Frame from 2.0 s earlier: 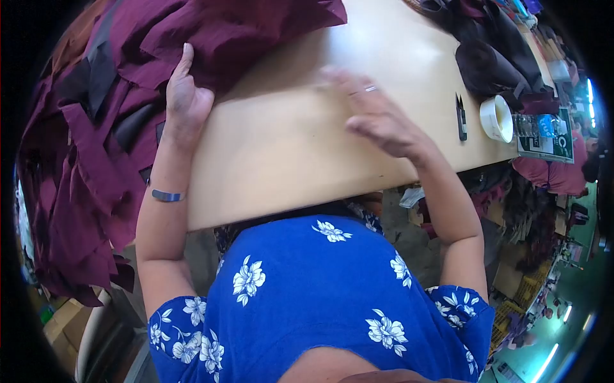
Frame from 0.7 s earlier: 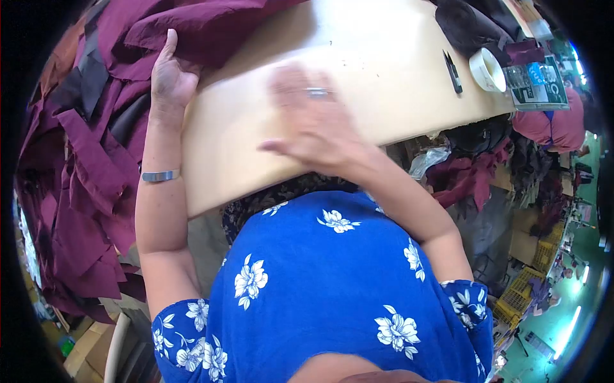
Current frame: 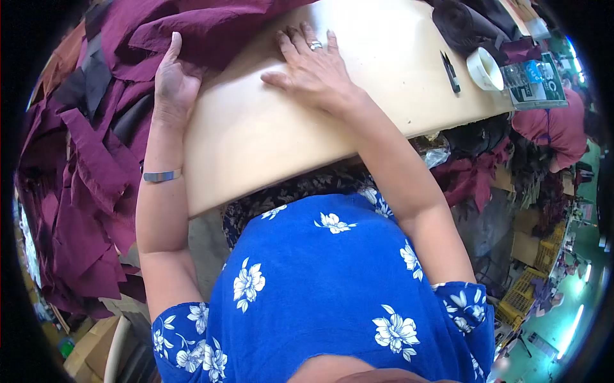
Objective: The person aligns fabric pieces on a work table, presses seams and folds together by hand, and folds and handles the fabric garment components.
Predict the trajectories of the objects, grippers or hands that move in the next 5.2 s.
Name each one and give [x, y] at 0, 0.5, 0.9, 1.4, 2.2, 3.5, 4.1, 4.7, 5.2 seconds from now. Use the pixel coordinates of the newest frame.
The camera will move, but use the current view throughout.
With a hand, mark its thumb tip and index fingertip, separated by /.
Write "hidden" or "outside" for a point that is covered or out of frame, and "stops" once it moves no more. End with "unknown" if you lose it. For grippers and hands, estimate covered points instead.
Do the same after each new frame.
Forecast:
maroon garment piece with dark lining: [206, 29] [207, 30] [211, 29] [209, 32] [202, 47] [205, 50] [207, 39] [262, 67] [271, 85]
left hand: [174, 34]/[190, 27] [178, 31]/[194, 27] [180, 30]/[198, 25] [183, 29]/[199, 26] [175, 35]/[204, 25] [179, 31]/[209, 25] [174, 35]/[198, 26] [246, 86]/[254, 72] [321, 134]/[340, 109]
right hand: [271, 78]/[297, 30] [322, 140]/[362, 81] [328, 113]/[368, 63] [418, 124]/[458, 111] [279, 212]/[269, 137] [295, 207]/[288, 142] [352, 165]/[369, 112] [456, 101]/[462, 74] [267, 34]/outside

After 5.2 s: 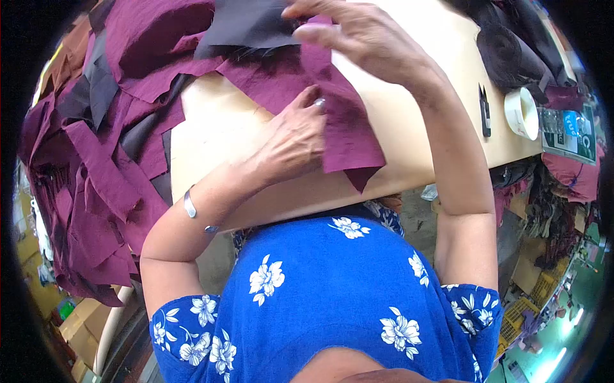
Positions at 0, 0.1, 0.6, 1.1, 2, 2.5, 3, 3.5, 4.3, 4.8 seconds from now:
maroon garment piece with dark lining: [293, 81] [292, 81] [332, 108] [326, 103] [334, 88] [339, 105] [343, 108] stops
left hand: [338, 140]/[362, 117] [329, 140]/[348, 121] [314, 114]/[311, 96] [305, 69]/[295, 53] [338, 111]/[351, 96] [347, 121]/[360, 106] [359, 118]/[364, 106] [362, 112]/[363, 107] unknown
right hand: [294, 29]/outside [294, 56]/[276, 26] [350, 47]/outside [326, 21]/outside [380, 80]/[396, 33] [390, 85]/[404, 39] [392, 80]/[402, 37] [393, 80]/[397, 40] [391, 78]/[393, 43] [391, 75]/[387, 42]

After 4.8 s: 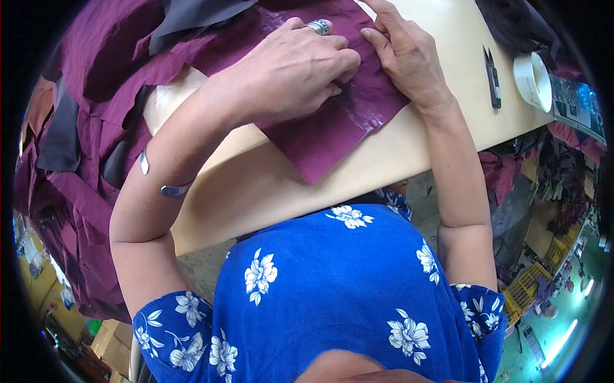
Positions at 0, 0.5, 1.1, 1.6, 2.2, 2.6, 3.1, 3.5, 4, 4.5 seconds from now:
maroon garment piece with dark lining: [315, 77] [316, 74] [311, 76] [311, 74] [313, 74] [310, 71] [313, 74] [312, 77] [304, 73] [301, 79]
left hand: [334, 83]/[334, 78] [344, 103]/[360, 98] [339, 110]/[365, 120] [326, 73]/[331, 68] [322, 91]/[331, 79] [316, 92]/[332, 83] [316, 78]/[321, 68] [299, 66]/[312, 58] [282, 58]/[293, 50] [273, 60]/[276, 53]

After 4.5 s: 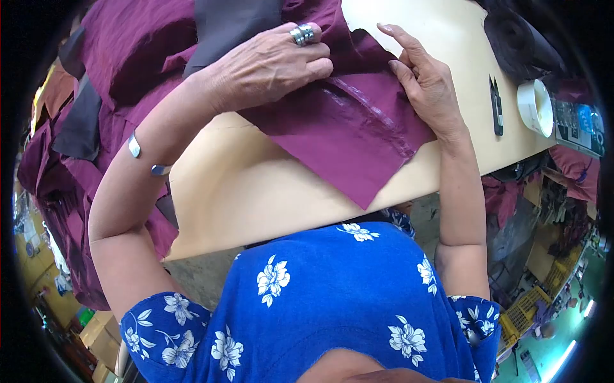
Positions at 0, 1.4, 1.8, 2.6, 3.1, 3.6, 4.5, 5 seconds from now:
maroon garment piece with dark lining: [328, 98] [324, 99] [322, 104] [321, 93] [322, 89] [327, 90] [319, 77] [322, 82]
left hand: [304, 78]/[308, 71] [287, 61]/[297, 56] [283, 73]/[299, 60] [276, 61]/[276, 41] [271, 56]/[278, 42] [296, 48]/[304, 39] [258, 47]/[271, 34] [271, 47]/[298, 37]
right hand: [391, 65]/[381, 23] [397, 72]/[389, 32] [336, 47]/outside [361, 26]/outside [357, 22]/outside [358, 20]/outside [344, 23]/outside [357, 19]/outside

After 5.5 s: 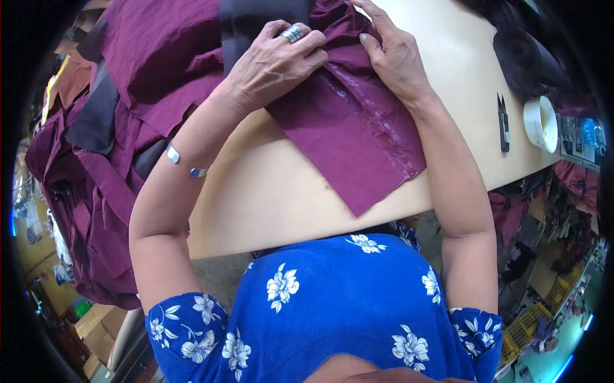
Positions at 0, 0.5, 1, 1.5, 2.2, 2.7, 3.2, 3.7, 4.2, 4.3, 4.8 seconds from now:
maroon garment piece with dark lining: [336, 101] [334, 97] [324, 83] [326, 89] [331, 96] [334, 102] [335, 104] [334, 105] [336, 106] [336, 106] [331, 103]
left hand: [301, 64]/[317, 53] [300, 63]/[313, 51] [269, 52]/[271, 26] [314, 124]/[329, 115] [328, 163]/[360, 150] [329, 169]/[359, 157] [333, 174]/[359, 165] [334, 176]/[361, 159] [332, 182]/[360, 165] [331, 184]/[359, 170] [321, 155]/[346, 133]
right hand: [371, 35]/outside [367, 30]/outside [360, 44]/[363, 4] [372, 93]/[389, 40] [395, 138]/[409, 87] [392, 143]/[408, 89] [394, 141]/[407, 90] [393, 139]/[405, 88] [396, 140]/[405, 90] [396, 139]/[403, 91] [391, 115]/[400, 58]

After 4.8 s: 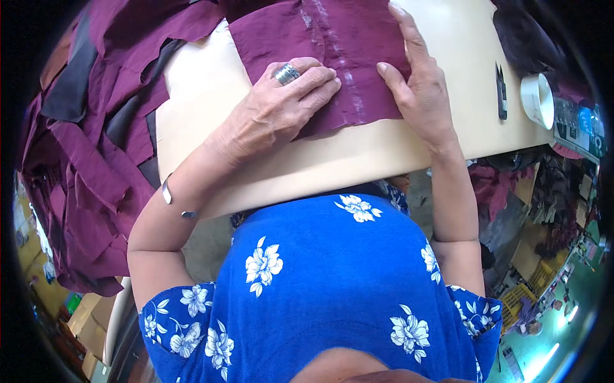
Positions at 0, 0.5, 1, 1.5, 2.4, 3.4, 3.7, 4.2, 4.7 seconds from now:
maroon garment piece with dark lining: [321, 46] [326, 48] [326, 47] [327, 49] [327, 53] [334, 75] [333, 76] [334, 75] [329, 73]
left hand: [306, 104]/[336, 80] [309, 118]/[347, 92] [308, 88]/[341, 67] [305, 106]/[350, 95] [299, 66]/[333, 46] [300, 87]/[329, 68] [305, 81]/[346, 60] [303, 90]/[345, 78] [294, 65]/[323, 40]
right hand: [389, 63]/[403, 4] [392, 69]/[401, 14] [379, 43]/outside [385, 48]/outside [371, 27]/outside [375, 37]/outside [376, 38]/outside [375, 39]/outside [359, 21]/outside

